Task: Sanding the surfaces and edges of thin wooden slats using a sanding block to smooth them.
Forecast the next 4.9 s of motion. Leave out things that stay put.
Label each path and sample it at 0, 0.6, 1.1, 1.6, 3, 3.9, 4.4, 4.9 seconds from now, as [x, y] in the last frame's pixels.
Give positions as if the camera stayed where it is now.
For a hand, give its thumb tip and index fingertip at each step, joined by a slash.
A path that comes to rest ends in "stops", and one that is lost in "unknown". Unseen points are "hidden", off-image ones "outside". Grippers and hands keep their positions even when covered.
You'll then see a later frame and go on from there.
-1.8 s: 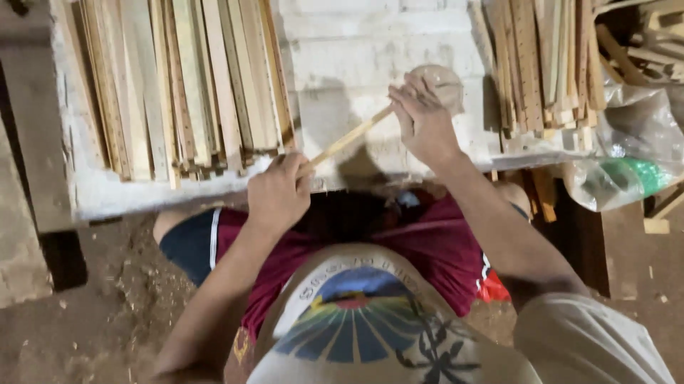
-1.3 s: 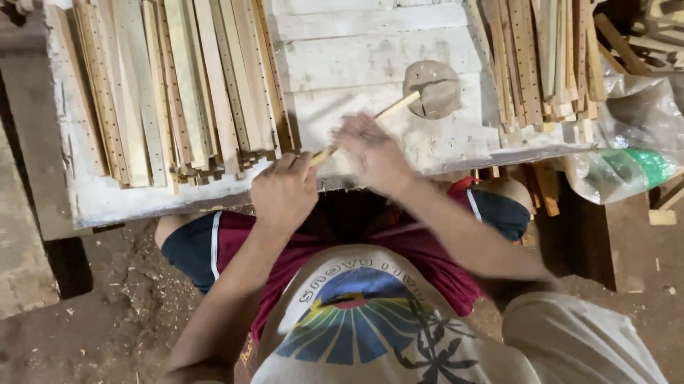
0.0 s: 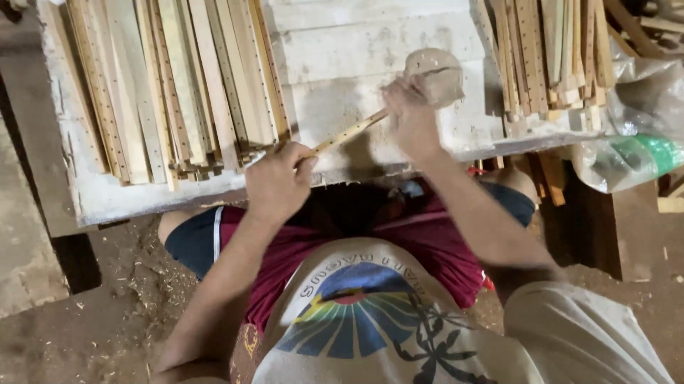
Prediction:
thin wooden slat with drilled holes: [351, 131] [293, 150] [338, 159] [351, 149] [300, 141] hidden hidden hidden
small dark sanding block: hidden [359, 133] [372, 126] hidden hidden [435, 120] [616, 104] [542, 130]
left hand: [314, 164]/[308, 159] [340, 131]/[335, 131] [326, 181]/[336, 182] [341, 188]/[337, 191] [293, 164]/[301, 164] [192, 102]/[171, 88] [475, 102]/[474, 94] [538, 99]/[525, 94]
right hand: [387, 102]/[384, 91] [369, 106]/[364, 108] [380, 94]/[369, 134] [364, 121]/[358, 107] [424, 72]/[409, 70] [414, 109]/[411, 102] [620, 84]/[620, 89] [582, 80]/[578, 84]

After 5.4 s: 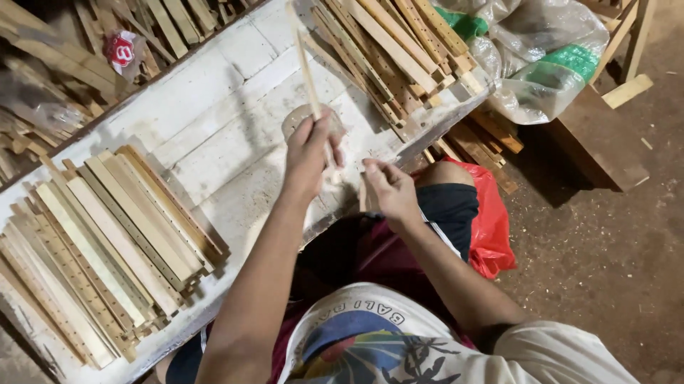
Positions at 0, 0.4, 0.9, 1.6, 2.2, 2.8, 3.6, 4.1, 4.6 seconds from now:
thin wooden slat with drilled holes: [311, 91] [303, 159] [272, 204] [253, 228] [249, 229] [249, 233] [243, 228] [237, 239] [246, 227]
left hand: [323, 117]/[331, 116] [293, 202]/[311, 195] [265, 266]/[275, 255] [249, 285]/[257, 273] [248, 282]/[258, 284] [249, 290]/[259, 298] [244, 281]/[255, 285] [240, 293]/[248, 309] [247, 284]/[249, 286]
right hand: [370, 162]/[366, 161] [363, 135]/[364, 118] [269, 235]/[244, 224] [256, 224]/[233, 215] [246, 234]/[226, 220] [250, 171]/[245, 156] [245, 210]/[226, 199] [258, 160]/[239, 138] [254, 178]/[233, 166]

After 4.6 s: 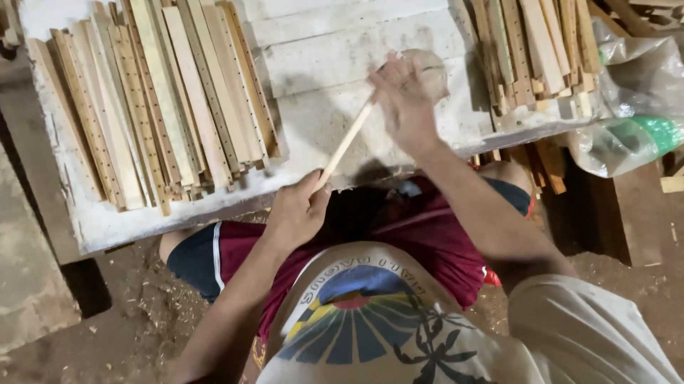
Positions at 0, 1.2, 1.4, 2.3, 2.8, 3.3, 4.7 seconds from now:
thin wooden slat with drilled holes: [352, 133] [354, 127] [354, 128] [358, 135] [353, 135] [342, 148] [349, 151]
left hand: [328, 188]/[327, 191] [320, 185]/[337, 186] [321, 181]/[338, 180] [331, 193]/[339, 188] [323, 187]/[339, 198] [318, 183]/[334, 194] [314, 189]/[327, 205]
right hand: [378, 90]/[368, 68] [349, 129]/[338, 104] [347, 141]/[334, 117] [324, 181]/[315, 162] [347, 140]/[337, 118] [359, 119]/[350, 104] [422, 90]/[416, 75]

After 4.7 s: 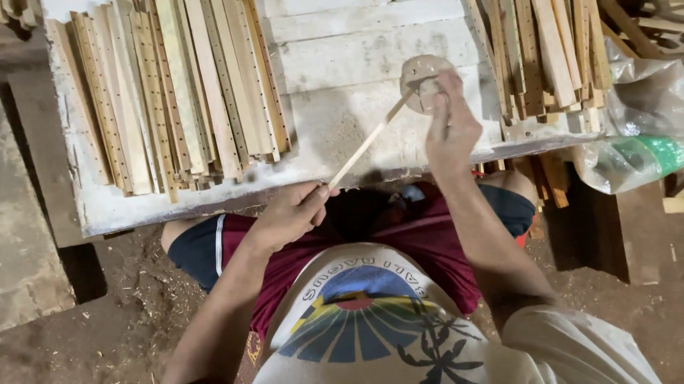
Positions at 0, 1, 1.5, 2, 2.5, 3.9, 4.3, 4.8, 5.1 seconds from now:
thin wooden slat with drilled holes: [361, 149] [369, 137] [368, 135] [354, 159] [369, 138] [361, 133] [358, 126] [361, 122] [356, 140]
left hand: [324, 184]/[336, 202] [344, 191]/[335, 202] [340, 203]/[339, 214] [339, 200]/[346, 201] [343, 192]/[351, 186] [338, 188]/[342, 190] [333, 183]/[337, 165] [336, 184]/[340, 165] [338, 190]/[345, 177]
right hand: [440, 93]/[434, 78] [348, 153]/[339, 140] [327, 192]/[314, 176] [367, 128]/[364, 99] [419, 104]/[417, 82] [373, 127]/[358, 106] [347, 159]/[334, 139] [350, 156]/[336, 137] [371, 124]/[361, 102]

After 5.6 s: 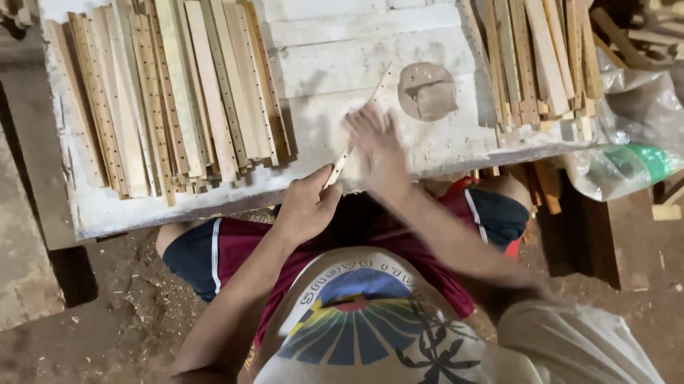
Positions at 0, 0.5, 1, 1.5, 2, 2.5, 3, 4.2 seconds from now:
thin wooden slat with drilled holes: [355, 137] [365, 151] [361, 141] [363, 143] [371, 144] [373, 141] [374, 148] [373, 152]
small dark sanding block: hidden [396, 77] [392, 77] [388, 77] [400, 76] [404, 73] [399, 91] [405, 90]
left hand: [335, 187]/[342, 173] [336, 187]/[347, 211] [341, 195]/[348, 189] [346, 201]/[338, 211] [347, 201]/[341, 210] [348, 201]/[347, 204] [355, 199]/[348, 209] [354, 201]/[356, 208]
right hand: [354, 141]/[345, 117] [395, 89]/[392, 69] [385, 112]/[372, 92] [386, 89]/[381, 69] [396, 90]/[392, 70] [401, 87]/[398, 67] [393, 104]/[390, 83] [400, 104]/[400, 80]

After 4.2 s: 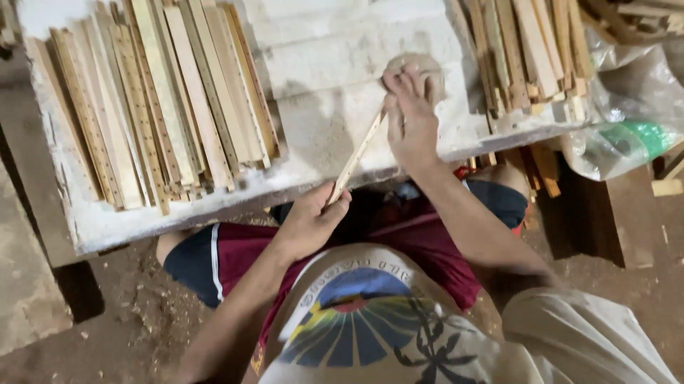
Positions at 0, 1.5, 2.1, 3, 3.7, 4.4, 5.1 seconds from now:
thin wooden slat with drilled holes: [362, 147] [356, 134] [355, 120] [363, 141] [352, 131] [351, 141] [358, 148]
left hand: [346, 198]/[350, 204] [340, 189]/[339, 204] [332, 185]/[331, 196] [347, 203]/[353, 190] [339, 189]/[345, 187] [339, 181]/[350, 197] [338, 191]/[337, 222]
right hand: [387, 98]/[385, 74] [354, 139]/[348, 113] [339, 160]/[329, 135] [388, 97]/[383, 73] [347, 159]/[341, 131] [352, 147]/[345, 123] [391, 96]/[388, 73]

